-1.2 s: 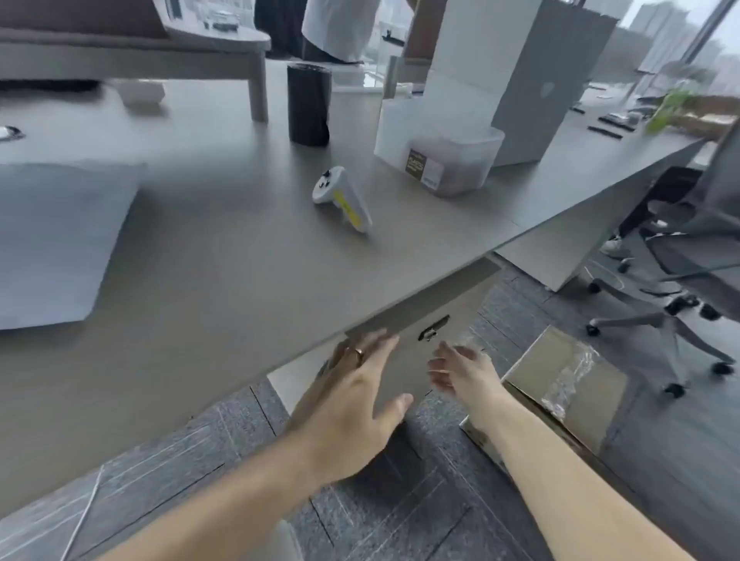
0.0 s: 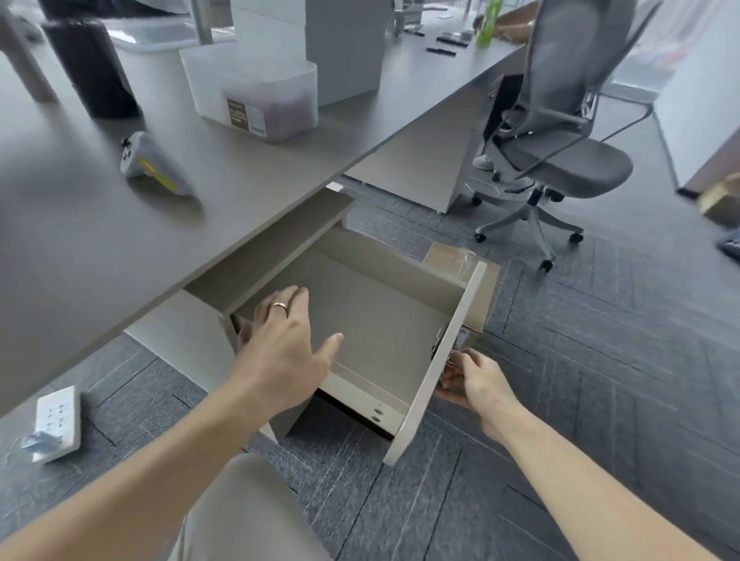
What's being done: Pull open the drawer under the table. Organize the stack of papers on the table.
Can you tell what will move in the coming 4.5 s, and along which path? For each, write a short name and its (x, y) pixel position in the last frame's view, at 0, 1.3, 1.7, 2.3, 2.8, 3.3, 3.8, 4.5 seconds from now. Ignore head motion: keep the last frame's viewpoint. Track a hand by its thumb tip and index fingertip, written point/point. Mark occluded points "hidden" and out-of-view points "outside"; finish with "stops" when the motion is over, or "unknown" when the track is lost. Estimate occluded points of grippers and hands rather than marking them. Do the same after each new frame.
right hand: (457, 357)/(441, 361) outside outside outside unknown

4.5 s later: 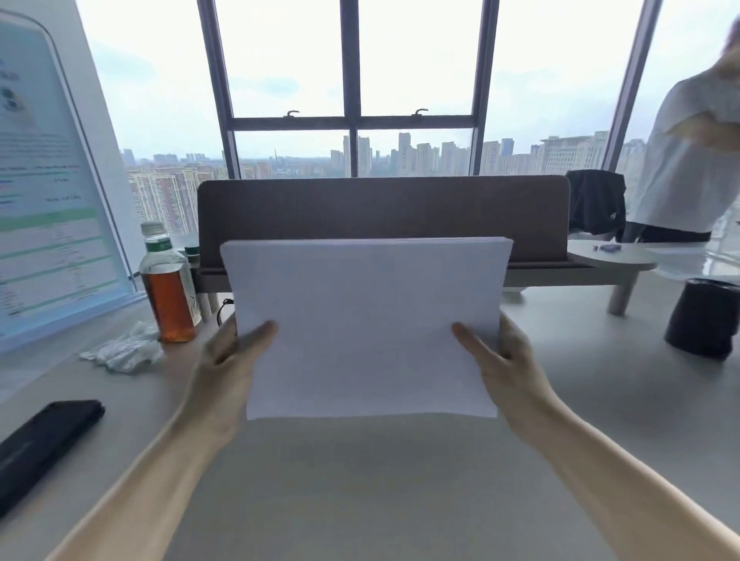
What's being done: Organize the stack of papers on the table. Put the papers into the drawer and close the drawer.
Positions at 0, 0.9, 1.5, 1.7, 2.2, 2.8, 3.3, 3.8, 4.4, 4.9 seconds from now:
stack of white papers: (370, 330) (374, 371) (374, 349) (372, 285) (439, 369) outside hidden hidden outside outside
left hand: (276, 328)/(287, 309) (281, 370)/(287, 342) (281, 340)/(288, 313) (321, 226)/(312, 224) (373, 310)/(330, 247) (591, 318)/(589, 322) outside outside outside outside
right hand: (458, 331)/(461, 309) (456, 364)/(454, 335) (456, 373)/(460, 350) (458, 330)/(505, 269) (505, 358)/(493, 347) outside unknown

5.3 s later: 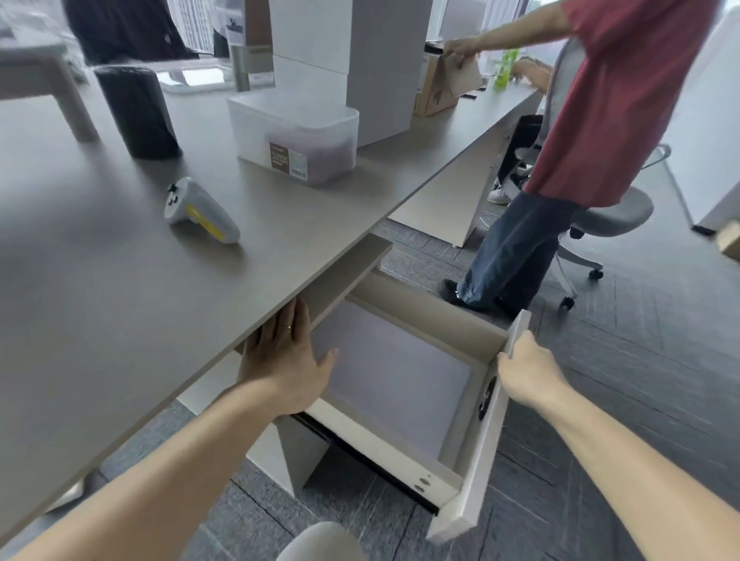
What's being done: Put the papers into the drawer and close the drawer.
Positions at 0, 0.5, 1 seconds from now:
beige cabinet drawer: (410, 393) (370, 358) (351, 316)
right hand: (504, 355)/(522, 349) (414, 309)/(428, 305) (356, 314)/(351, 295)

